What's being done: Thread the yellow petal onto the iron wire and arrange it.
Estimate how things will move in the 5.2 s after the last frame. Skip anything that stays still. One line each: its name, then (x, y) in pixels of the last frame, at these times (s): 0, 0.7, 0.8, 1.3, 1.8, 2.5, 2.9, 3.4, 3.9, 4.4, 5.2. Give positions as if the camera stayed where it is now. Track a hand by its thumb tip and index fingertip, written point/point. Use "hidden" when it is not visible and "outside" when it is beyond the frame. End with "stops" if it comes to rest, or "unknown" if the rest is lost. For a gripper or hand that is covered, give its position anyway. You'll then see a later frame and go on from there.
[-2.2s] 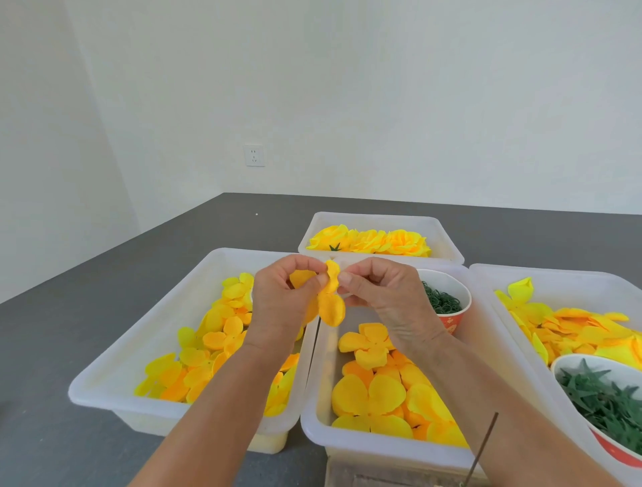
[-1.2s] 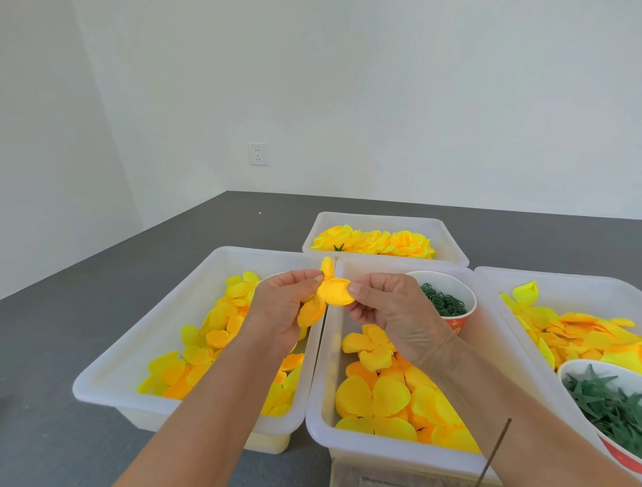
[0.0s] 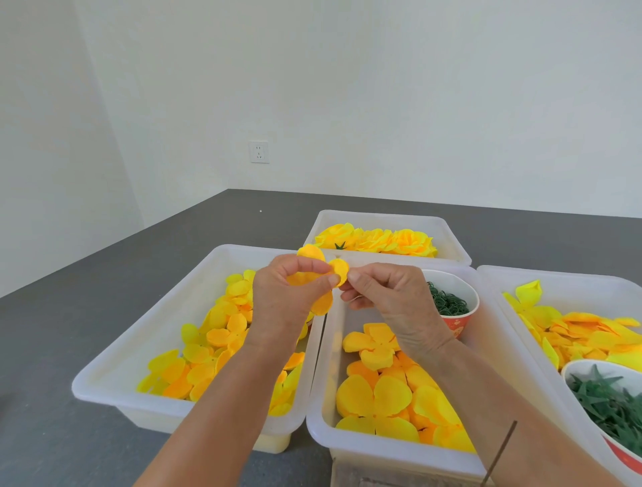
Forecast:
small orange-yellow four-lobed petal: (321, 276) (322, 286) (322, 286) (322, 285) (324, 274) (330, 283) (337, 273) (329, 267) (338, 271) (344, 268) (238, 340)
small yellow-green four-lobed petal: hidden hidden hidden hidden hidden (333, 276) (323, 269) (305, 270) (302, 268) (265, 263) (276, 285)
left hand: (339, 272)/(331, 264) (341, 266)/(336, 273) (339, 267)/(337, 274) (338, 272)/(335, 281) (345, 266)/(340, 271) (333, 275)/(336, 276) (316, 265)/(313, 266) (311, 269)/(305, 265) (290, 265)/(288, 259) (253, 263)/(247, 255) (257, 287)/(257, 275)
right hand: (349, 274)/(338, 277) (340, 283)/(336, 269) (340, 283)/(336, 270) (341, 280)/(346, 268) (351, 273)/(345, 262) (345, 279)/(333, 275) (332, 272)/(336, 265) (347, 267)/(336, 258) (353, 264)/(351, 251) (358, 261)/(354, 251) (349, 276)/(345, 265)

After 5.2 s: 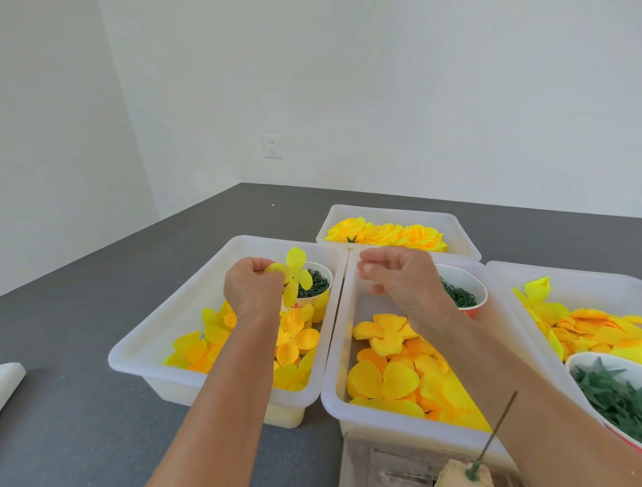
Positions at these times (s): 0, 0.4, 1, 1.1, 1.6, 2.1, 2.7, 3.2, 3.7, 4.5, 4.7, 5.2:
medium orange-yellow rounded petal: hidden hidden (397, 297) (410, 289) (410, 277) (409, 294) (408, 287) (435, 297) (419, 283) (419, 286) (402, 270) (393, 263)
medium yellow-green rounded petal: hidden hidden hidden hidden hidden hidden hidden hidden (421, 299) (444, 301) (442, 293) (440, 290)
left hand: (274, 275)/(275, 264) (289, 297)/(299, 289) (338, 262)/(336, 255) (377, 260)/(369, 251) (408, 281)/(402, 265) (402, 291)/(409, 274) (399, 281)/(394, 267) (440, 329)/(433, 294) (406, 288)/(410, 275) (421, 298)/(425, 276) (390, 278)/(392, 259) (386, 265)/(381, 251)
right hand: (363, 267)/(359, 256) (429, 281)/(425, 274) (420, 302)/(416, 308) (427, 297)/(427, 309) (422, 284)/(414, 290) (417, 299)/(419, 304) (418, 296)/(420, 298) (417, 291)/(435, 303) (421, 291)/(418, 288) (434, 272)/(418, 284) (423, 287)/(417, 275) (426, 281)/(429, 280)

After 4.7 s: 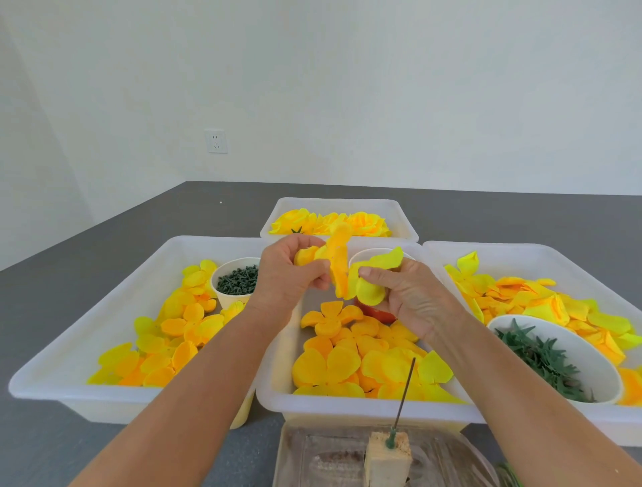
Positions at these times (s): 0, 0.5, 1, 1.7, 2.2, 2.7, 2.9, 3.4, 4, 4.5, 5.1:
medium orange-yellow rounded petal: (332, 256) (323, 250) (317, 251) (344, 267) (323, 254) (318, 276) (327, 285) (330, 321) hidden hidden hidden
medium yellow-green rounded petal: (372, 274) (370, 272) (362, 326) (345, 335) (345, 335) (345, 335) (345, 335) hidden hidden hidden hidden
medium yellow-green rounded petal: hidden hidden hidden (362, 283) (371, 268) (362, 268) (362, 274) (368, 331) (389, 346) stops
left hand: (326, 265)/(325, 246) (320, 253)/(314, 239) (317, 252)/(307, 239) (340, 271)/(341, 266) (311, 254)/(310, 249) (302, 267)/(304, 252) (314, 273)/(319, 262) (313, 276)/(314, 263) (396, 248)/(400, 252) (440, 246)/(448, 249) (453, 257)/(460, 262)
right hand: (355, 271)/(352, 260) (359, 264)/(362, 264) (338, 311)/(363, 310) (354, 273)/(359, 277) (363, 266)/(365, 262) (361, 273)/(357, 270) (365, 273)/(356, 269) (370, 329)/(380, 317) (489, 251)/(481, 251) (481, 286)/(523, 303) (480, 297)/(483, 306)

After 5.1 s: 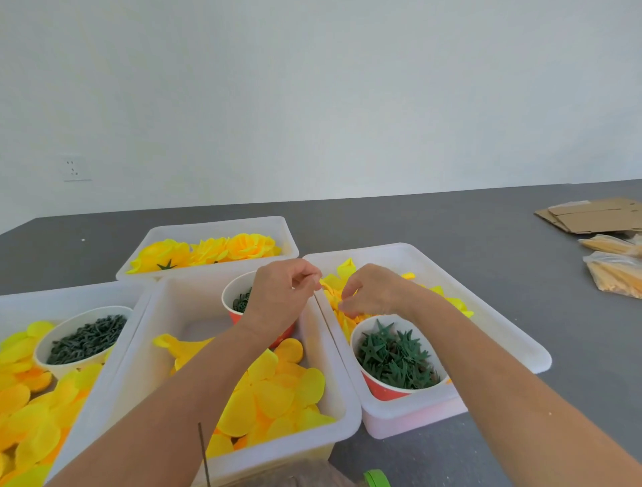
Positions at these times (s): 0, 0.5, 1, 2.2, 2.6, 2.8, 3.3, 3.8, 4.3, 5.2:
large yellow-green pointed petal: (341, 276) (357, 271) (361, 270) hidden hidden hidden hidden hidden hidden hidden
large orange-yellow pointed petal: hidden hidden hidden (339, 286) (334, 279) (354, 266) (350, 254) (323, 288) (326, 289) (311, 284)
left hand: (313, 271)/(321, 275) (311, 276)/(318, 280) (315, 273)/(320, 273) (310, 271)/(312, 274) (309, 270)/(311, 275) (311, 271)/(313, 275) (308, 267)/(309, 266) (335, 275)/(319, 263) (326, 272)/(316, 255) (310, 272)/(301, 274)
right hand: (345, 305)/(351, 313) (371, 270)/(364, 264) (368, 268)/(368, 263) (353, 299)/(334, 284) (349, 272)/(357, 278) (363, 264)/(364, 272) (357, 246)/(351, 248) (321, 273)/(337, 284) (322, 268)/(322, 279) (319, 271)/(311, 271)

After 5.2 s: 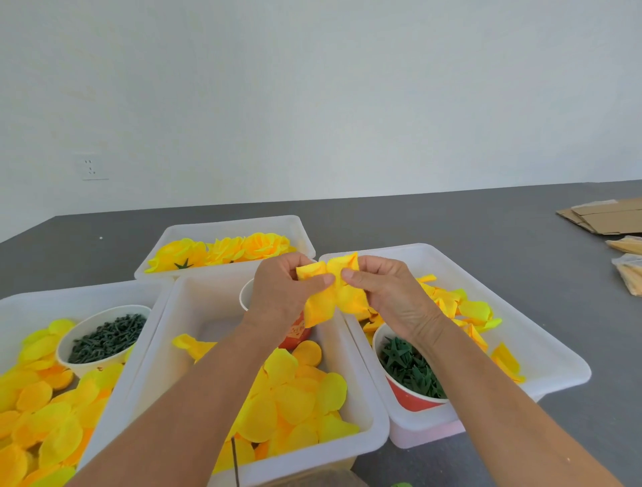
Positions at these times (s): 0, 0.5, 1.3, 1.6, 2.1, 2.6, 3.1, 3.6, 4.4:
large orange-yellow pointed petal: (332, 286) (343, 290) (325, 277) (315, 271) (329, 289) (326, 307) (338, 312) (342, 301) (332, 278)
left hand: (331, 274)/(322, 276) (332, 274)/(338, 268) (337, 281)/(325, 259) (328, 272)/(305, 255) (324, 269)/(278, 231) (321, 266)/(328, 280) (336, 280)/(338, 276) (329, 268)/(329, 269) (328, 269)/(311, 272)
right hand: (341, 273)/(332, 272) (350, 271)/(340, 268) (356, 264)/(347, 271) (340, 284)/(339, 283) (354, 269)/(353, 280) (335, 279)/(336, 292) (337, 273)/(359, 288) (350, 263)/(357, 280) (352, 267)/(362, 264)

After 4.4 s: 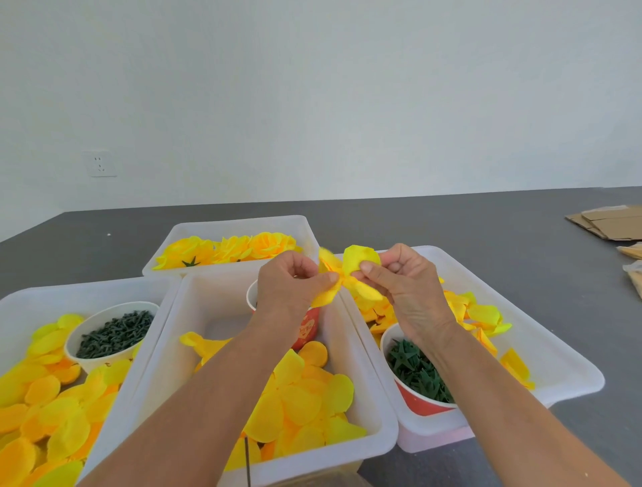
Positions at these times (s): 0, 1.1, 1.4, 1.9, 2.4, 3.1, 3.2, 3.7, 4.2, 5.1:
large orange-yellow pointed petal: (341, 279) (344, 280) (345, 281) (342, 286) (335, 275) (342, 281) (339, 283) (331, 287) (326, 279) (331, 272)
large yellow-green pointed petal: (359, 260) (383, 268) (383, 269) (369, 283) (379, 269) (360, 269) (378, 268) (374, 282) (382, 274) (401, 267)
left hand: (336, 269)/(320, 272) (330, 277)/(317, 259) (334, 275)/(325, 261) (337, 274)/(329, 272) (316, 269)/(317, 284) (338, 262)/(322, 291) (323, 261)/(310, 291) (315, 279)/(304, 282) (311, 272)/(297, 280) (331, 261)/(319, 261)
right hand: (361, 268)/(372, 265) (375, 264)/(372, 272) (376, 262)/(373, 274) (350, 283)/(348, 284) (374, 271)/(372, 280) (350, 270)/(363, 290) (374, 256)/(379, 281) (360, 279)/(368, 276) (378, 267)/(387, 263) (395, 249)/(402, 252)

